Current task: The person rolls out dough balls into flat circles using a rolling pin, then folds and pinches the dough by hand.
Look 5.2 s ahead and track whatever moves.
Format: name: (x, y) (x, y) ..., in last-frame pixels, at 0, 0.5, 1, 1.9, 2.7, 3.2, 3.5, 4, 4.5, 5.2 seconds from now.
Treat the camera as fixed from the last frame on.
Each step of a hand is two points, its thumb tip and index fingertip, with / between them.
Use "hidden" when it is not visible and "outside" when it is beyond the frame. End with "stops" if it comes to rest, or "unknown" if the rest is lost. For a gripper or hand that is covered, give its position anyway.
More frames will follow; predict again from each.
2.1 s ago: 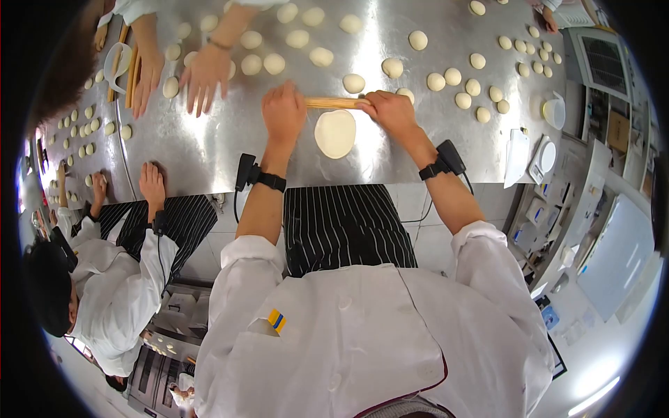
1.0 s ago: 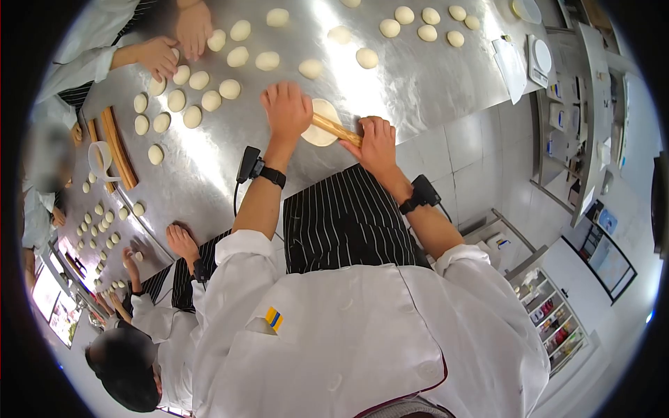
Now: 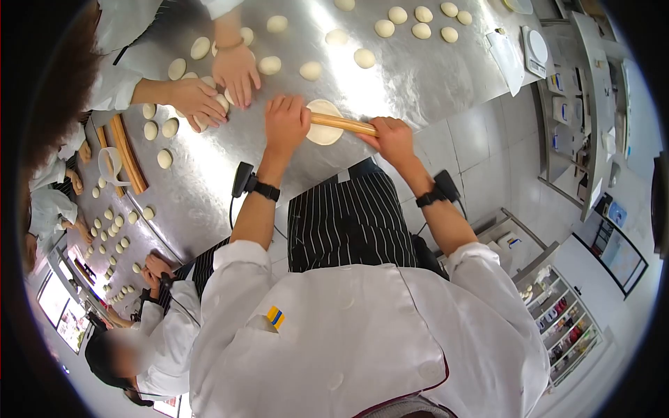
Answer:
wooden rolling pin: (339, 123) (316, 145) (306, 197) (263, 182) (240, 159) (241, 156) (242, 155) (245, 162) stops
white plastic dough scraper: (505, 62) (505, 62) (505, 62) (504, 60) (514, 66) (472, 78) (466, 75) stops
left hand: (300, 105)/(299, 106) (291, 143)/(283, 123) (265, 198)/(261, 198) (291, 204)/(289, 215) (271, 180)/(258, 184) (268, 179)/(253, 182) (270, 180)/(250, 184) (304, 125)/(291, 112) (306, 115)/(301, 108) (321, 128)/(318, 117)
right hand: (357, 136)/(372, 126) (346, 163)/(347, 140) (355, 198)/(349, 180) (493, 63)/(512, 46) (521, 66)/(523, 62) (481, 79)/(481, 82) (475, 78)/(488, 78) (367, 107)/(361, 93) (323, 108)/(319, 100) (321, 124)/(314, 115)

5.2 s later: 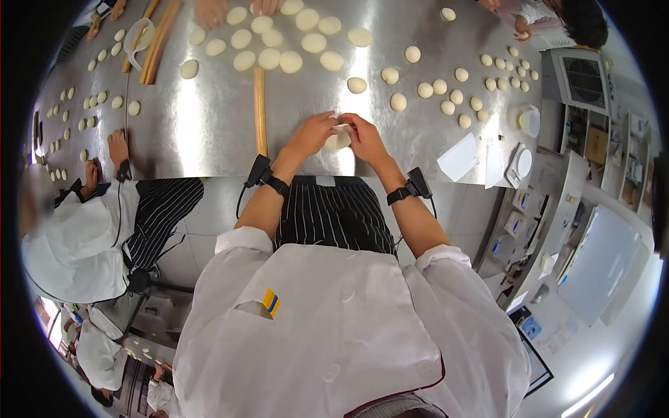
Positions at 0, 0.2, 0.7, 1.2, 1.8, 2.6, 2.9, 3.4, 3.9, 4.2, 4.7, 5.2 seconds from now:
flat dough circle: (338, 136) (341, 137) (320, 139) (318, 126) stops
white plastic dough scraper: (457, 157) (457, 157) (457, 157) (457, 157) (462, 156) (459, 151) (458, 156) (441, 165) (339, 149) (334, 143) stops
left hand: (338, 131)/(342, 122) (337, 139)/(338, 134) (310, 131)/(311, 126) (297, 135)/(294, 121) (317, 144)/(311, 122) (439, 156)/(443, 139) (460, 167)/(446, 154) (381, 160)/(379, 154) (304, 152)/(297, 131) (307, 144)/(300, 123) stops
right hand: (343, 128)/(343, 118) (340, 141)/(343, 131) (326, 131)/(324, 127) (442, 158)/(461, 171) (458, 157)/(460, 173) (452, 155)/(457, 176) (442, 163)/(446, 172) (437, 187)/(439, 183) (352, 152)/(356, 130) (350, 148)/(352, 124) stops

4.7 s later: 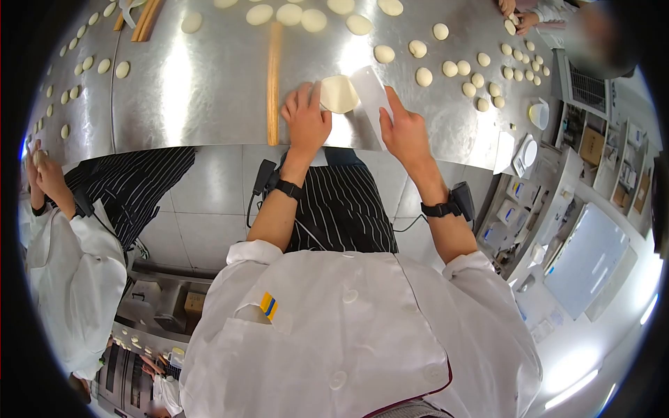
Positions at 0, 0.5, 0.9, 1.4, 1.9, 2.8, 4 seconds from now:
white plastic dough scraper: (372, 102) (371, 105) (374, 107) (370, 106) (372, 109) (362, 111) (358, 98)
right hand: (382, 113)/(387, 88) (382, 115)/(386, 90) (385, 115)/(389, 90) (380, 114)/(383, 91) (382, 121)/(385, 95) (376, 120)/(376, 96) (368, 99)/(367, 74)

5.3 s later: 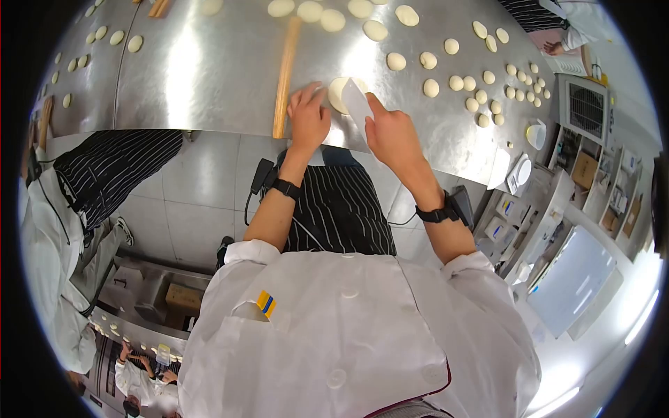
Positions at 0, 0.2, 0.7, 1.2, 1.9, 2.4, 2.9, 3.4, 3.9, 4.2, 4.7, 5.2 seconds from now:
wooden rolling pin: (284, 77) (284, 77) (284, 77) (284, 77) (284, 77) (284, 77) (284, 77) (284, 77) (284, 77) (289, 61) (257, 89) (442, 157)
flat dough circle: (346, 95) (346, 95) (346, 95) (346, 95) (346, 95) (346, 95) (349, 91) (349, 91) (342, 79) stops
white plastic dough scraper: (358, 109) (351, 98) (359, 96) (361, 102) (360, 94) (368, 94) (440, 152) (470, 186) (473, 180) (474, 170) (474, 155) (475, 155)
left hand: (322, 106)/(327, 88) (321, 102)/(325, 88) (319, 102)/(326, 90) (319, 102)/(326, 90) (319, 101)/(326, 90) (319, 99)/(326, 88) (344, 83)/(342, 72) (348, 79)/(349, 72) (330, 68)/(331, 59) (311, 58)/(306, 40) (281, 118)/(271, 117) (436, 96)/(433, 77)
right hand: (370, 118)/(370, 92) (365, 109)/(365, 85) (372, 99)/(370, 74) (370, 107)/(370, 82) (369, 95)/(371, 69) (381, 96)/(381, 73) (451, 160)/(463, 143) (479, 191)/(488, 182) (482, 183)/(489, 175) (482, 175)/(488, 169) (470, 167)/(487, 172) (453, 165)/(456, 163)

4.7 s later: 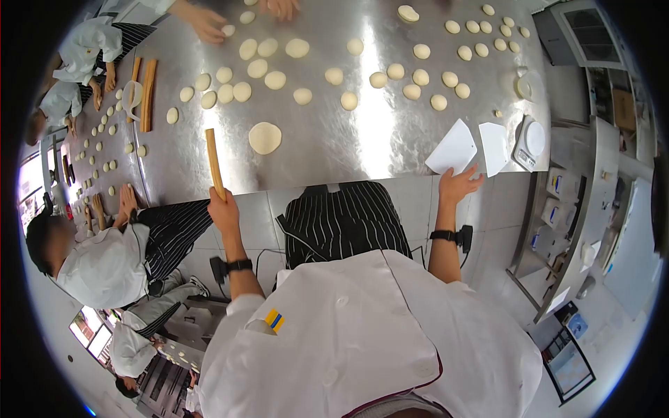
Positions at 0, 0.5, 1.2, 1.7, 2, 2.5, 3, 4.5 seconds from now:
wooden rolling pin: (215, 169) (387, 169) (393, 159) (372, 174) (359, 191) (377, 214) (370, 214) (377, 216)
small dough ball: (303, 96) (303, 96) (270, 102) (309, 150) hidden hidden hidden hidden
left hand: (230, 187)/(225, 188) (331, 118)/(320, 102) (270, 97)/(269, 94) (319, 150)/(314, 141) (325, 145)/(321, 141) (322, 150)/(320, 146) (317, 142)/(316, 141) (302, 141)/(302, 139)
right hand: (449, 165)/(473, 163) (394, 175)/(399, 172) (395, 174)/(402, 175) (376, 190)/(379, 184) (364, 210)/(369, 206) (373, 238)/(378, 234) (367, 236)/(372, 232) (375, 235)/(379, 232)

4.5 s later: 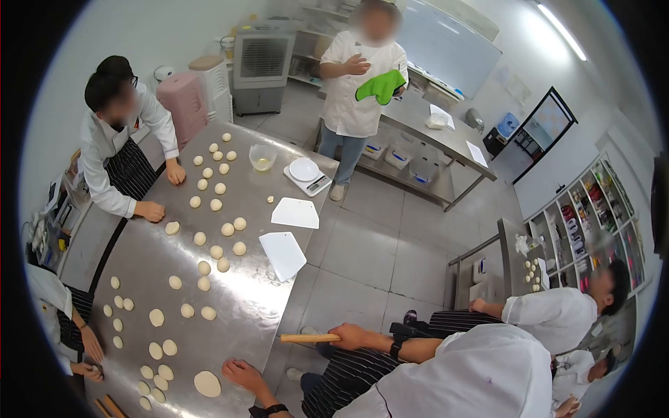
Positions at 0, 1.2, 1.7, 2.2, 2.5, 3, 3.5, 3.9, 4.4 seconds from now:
wooden rolling pin: (317, 338) (311, 340) (289, 343) (289, 325) (282, 319) (277, 309) (279, 313) (271, 327) (237, 353)
left hand: (227, 362)/(225, 361) (232, 403)/(222, 399) (219, 405)/(207, 400) (233, 343)/(212, 338) (220, 345)/(200, 340) (230, 339)/(206, 334) (228, 338)/(206, 336) (217, 366)/(197, 367) (234, 372)/(221, 366)
right hand: (330, 345)/(330, 341) (324, 342)/(328, 337) (305, 346)/(309, 340) (301, 331)/(305, 325) (299, 320)/(299, 317) (291, 315)/(294, 311) (295, 323)/(301, 319) (281, 326)/(280, 322) (246, 347)/(238, 345)

